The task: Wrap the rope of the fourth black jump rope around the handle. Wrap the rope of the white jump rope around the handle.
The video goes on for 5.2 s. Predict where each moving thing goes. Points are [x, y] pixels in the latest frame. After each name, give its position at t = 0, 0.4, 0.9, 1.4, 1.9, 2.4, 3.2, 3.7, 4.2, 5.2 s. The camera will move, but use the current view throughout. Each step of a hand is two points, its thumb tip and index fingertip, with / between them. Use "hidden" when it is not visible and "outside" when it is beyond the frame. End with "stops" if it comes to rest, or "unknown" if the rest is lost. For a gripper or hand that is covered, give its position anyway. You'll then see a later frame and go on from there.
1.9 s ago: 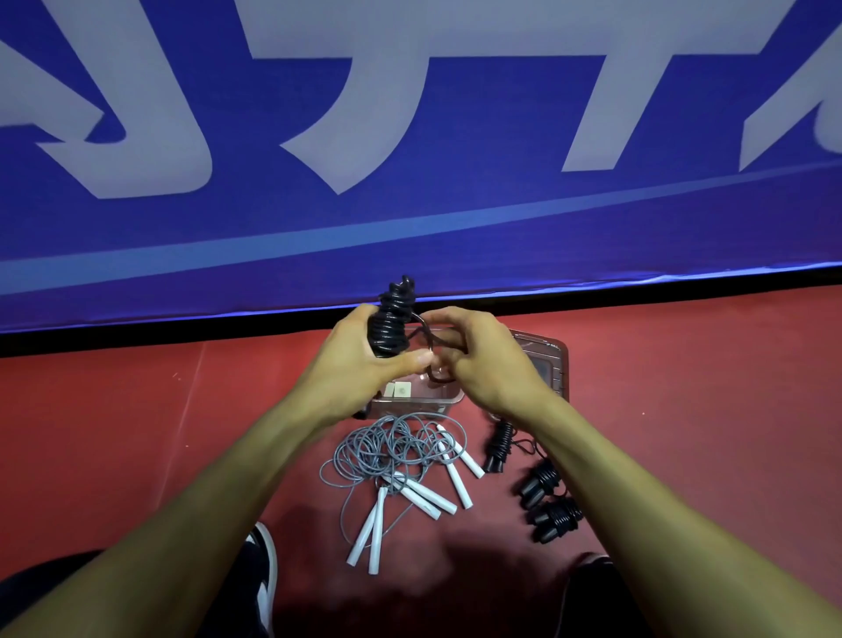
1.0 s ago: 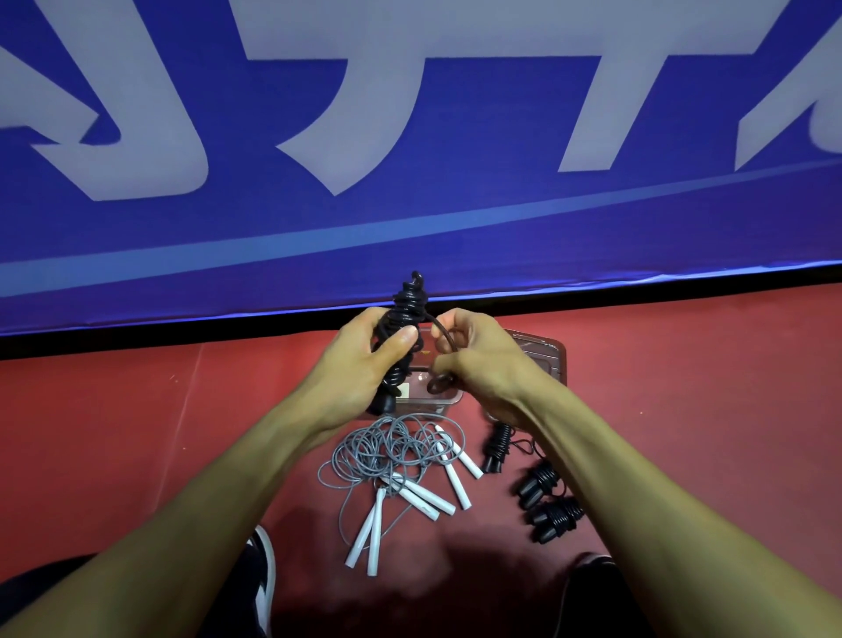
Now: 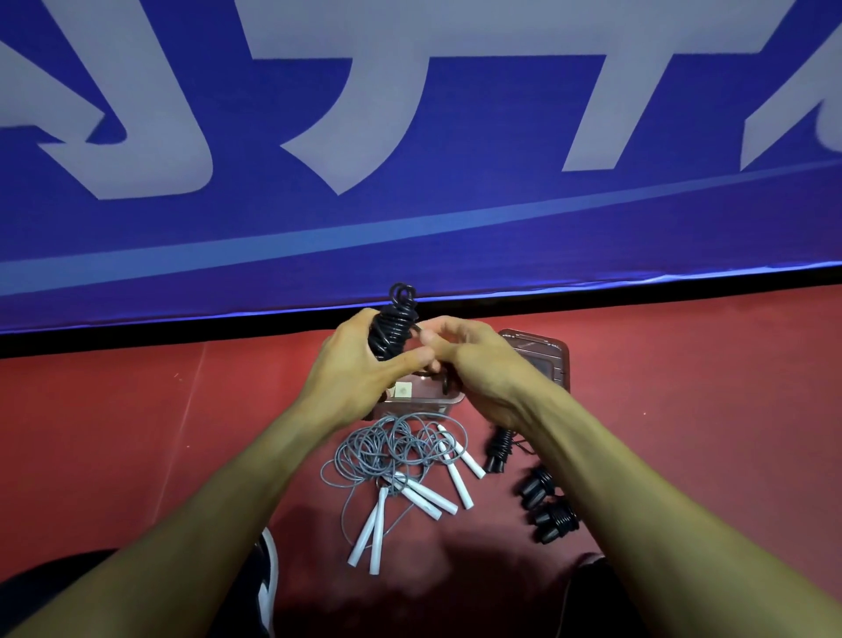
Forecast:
black jump rope: [391, 335] [392, 342] [377, 336] [395, 348] [399, 345] [460, 378] [533, 474] [509, 511] [508, 534] [491, 545]
left hand: [434, 348]/[407, 332] [416, 344]/[416, 332] [426, 341]/[390, 329] [395, 312]/[410, 318] [439, 342]/[402, 309] [476, 328]/[464, 333] [534, 490]/[533, 468] [509, 515]/[504, 500] [503, 539]/[502, 526] [460, 499]/[463, 497]
right hand: [416, 339]/[406, 340] [427, 351]/[403, 335] [409, 361]/[412, 363] [416, 372]/[412, 346] [419, 376]/[392, 350] [458, 359]/[469, 366] [536, 476]/[539, 484] [506, 509]/[518, 507] [513, 542]/[526, 532] [479, 492]/[482, 492]

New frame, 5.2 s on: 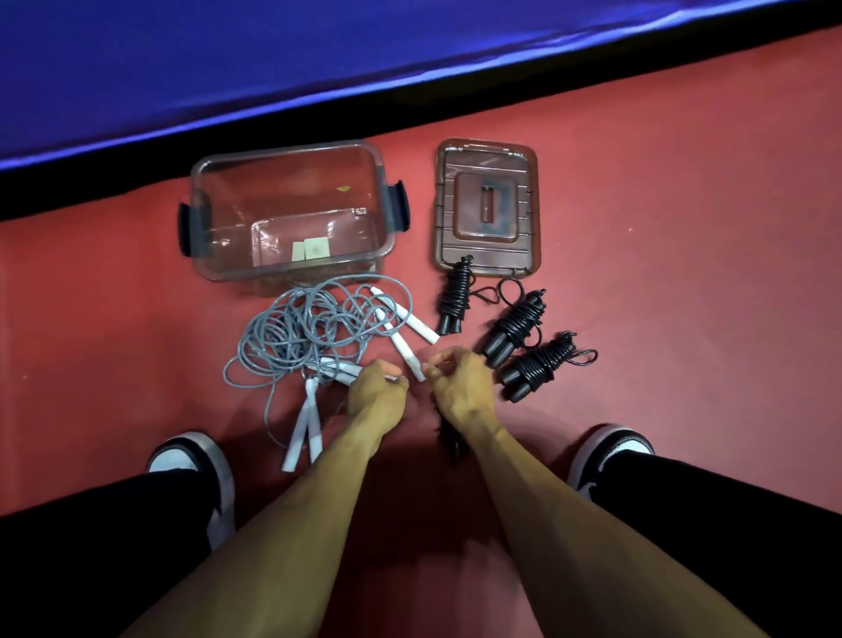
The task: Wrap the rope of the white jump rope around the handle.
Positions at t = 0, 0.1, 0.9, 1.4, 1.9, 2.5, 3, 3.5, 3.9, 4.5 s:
white jump rope with gray cord: [307, 418] [307, 418] [306, 426] [330, 433] [316, 439] [253, 399] [3, 410] outside [115, 273] outside
white jump rope with gray cord: [339, 370] [339, 370] [341, 387] [342, 398] [330, 397] stops
left hand: [402, 379]/[406, 376] [374, 384]/[384, 382] [306, 404]/[307, 398] [324, 409]/[317, 410] [309, 399]/[312, 402] [279, 326]/[261, 329] [16, 370]/outside outside [134, 136]/[162, 213] outside
right hand: [426, 366]/[430, 365] [406, 366]/[403, 367] unknown

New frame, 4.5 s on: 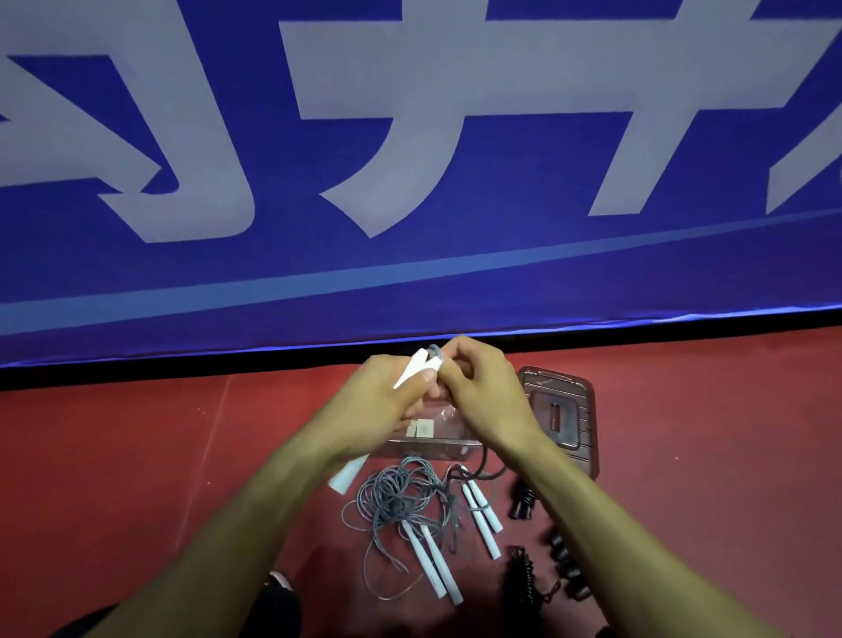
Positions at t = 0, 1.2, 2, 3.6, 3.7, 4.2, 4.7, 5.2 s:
white jump rope with gray cord: [401, 395] [421, 419] [431, 425] [424, 406] [422, 404] [423, 380] [432, 390] [426, 408]
left hand: [430, 371]/[431, 401] [451, 400]/[435, 399] [459, 393]/[451, 409] [443, 396]/[425, 410] [449, 392]/[432, 402] [451, 377]/[420, 379] [443, 389]/[434, 380] [459, 401]/[428, 399]
right hand: [430, 353]/[435, 380] [444, 357]/[450, 410] [453, 356]/[471, 403] [440, 355]/[459, 413] [448, 351]/[477, 418] [451, 346]/[474, 405] [443, 353]/[460, 402] [445, 345]/[448, 405]

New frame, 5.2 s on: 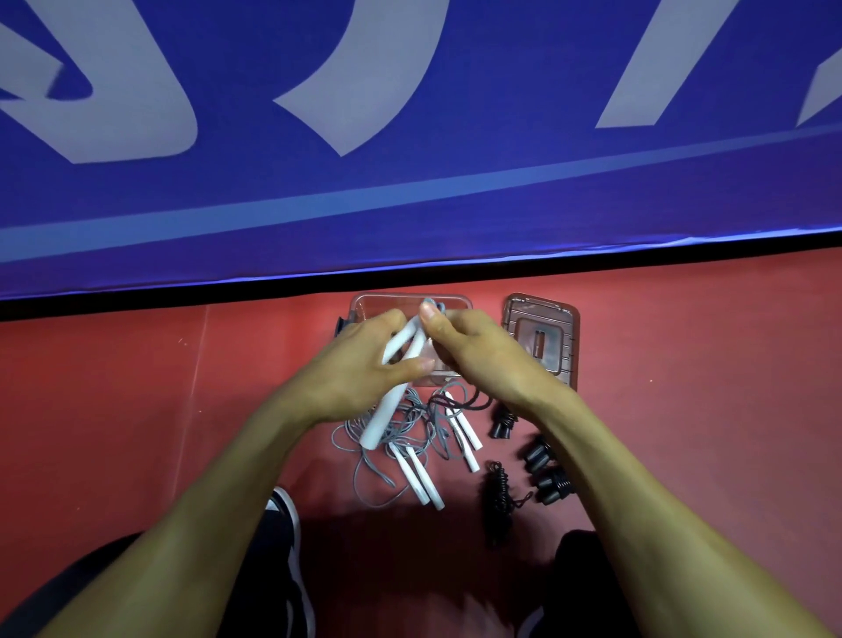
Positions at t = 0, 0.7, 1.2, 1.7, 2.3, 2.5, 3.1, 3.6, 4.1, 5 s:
white jump rope with gray cord: [401, 366] [415, 349] [406, 361] [413, 337] [417, 349] [413, 352] [416, 326] stops
left hand: [437, 357]/[404, 355] [427, 345]/[408, 349] [438, 367]/[430, 350] [423, 335]/[421, 331] [450, 359]/[438, 344] [442, 364]/[426, 345] [414, 333]/[415, 335] [435, 336]/[432, 335] [426, 345]/[416, 335] [425, 332]/[419, 334]
right hand: [421, 299]/[425, 361] [420, 309]/[441, 349] [423, 296]/[436, 367] [416, 298]/[448, 368] [416, 304]/[459, 353] [408, 303]/[442, 364] [421, 299]/[468, 358] [424, 299]/[448, 345] [425, 300]/[456, 356] [420, 302]/[466, 357]

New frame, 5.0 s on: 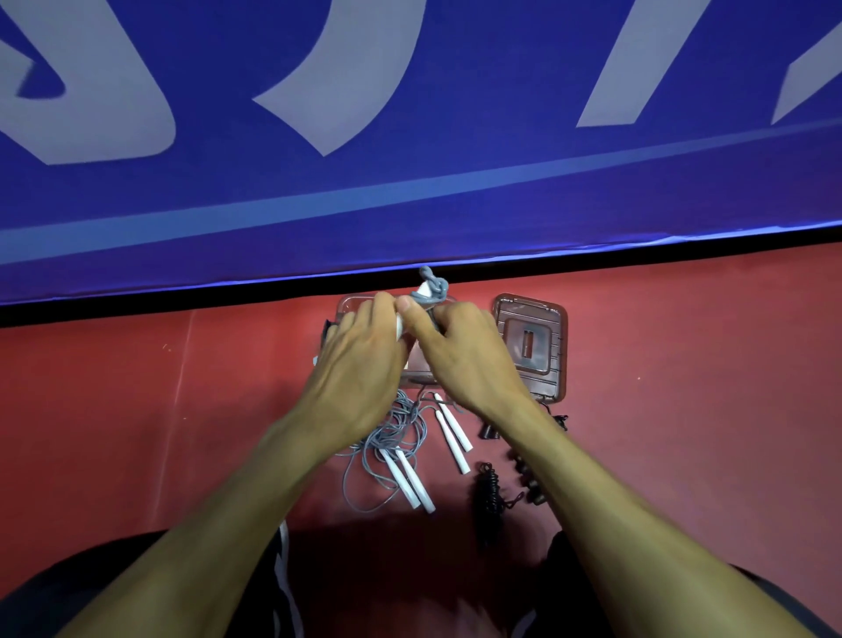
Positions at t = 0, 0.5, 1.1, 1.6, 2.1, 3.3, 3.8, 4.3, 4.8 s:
white jump rope with gray cord: [400, 324] [395, 335] [403, 325] [398, 312] [392, 319] [401, 323] [411, 306] [395, 328] [410, 311]
left hand: [406, 328]/[401, 330] [416, 336]/[393, 331] [415, 332]/[421, 312] [407, 311]/[415, 304] [416, 334]/[382, 330] [406, 331]/[388, 321] [409, 300]/[419, 328] [424, 339]/[392, 333] [415, 305]/[423, 341]
right hand: [400, 297]/[447, 352] [409, 300]/[436, 347] [413, 292]/[449, 355] [411, 282]/[458, 345] [405, 295]/[424, 336] [391, 298]/[443, 352] [411, 281]/[445, 346] [404, 295]/[427, 357] [412, 286]/[460, 349]

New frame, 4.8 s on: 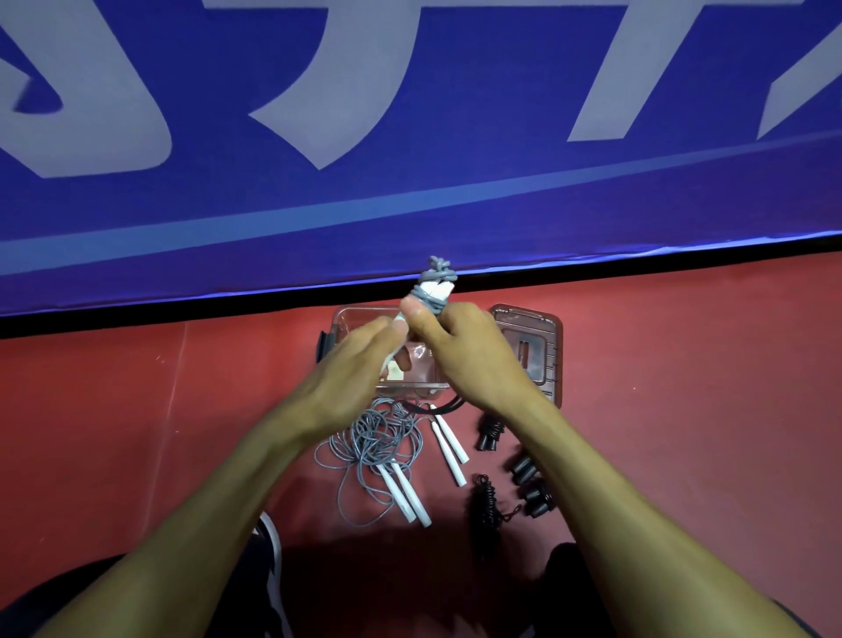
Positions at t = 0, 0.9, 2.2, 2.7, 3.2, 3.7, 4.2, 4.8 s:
white jump rope with gray cord: [403, 324] [395, 342] [395, 328] [401, 321] [395, 343] [404, 334] [413, 319] [390, 327]
left hand: [408, 318]/[416, 354] [426, 358]/[404, 341] [412, 317]/[412, 335] [408, 328]/[417, 330] [430, 358]/[416, 334] [420, 347]/[413, 369] [408, 318]/[420, 324] [418, 352]/[385, 333]
right hand: [405, 298]/[452, 362] [392, 314]/[437, 372] [408, 298]/[427, 368] [412, 291]/[421, 360] [402, 298]/[432, 365] [403, 301]/[428, 365] [411, 293]/[433, 359] [404, 301]/[433, 373]

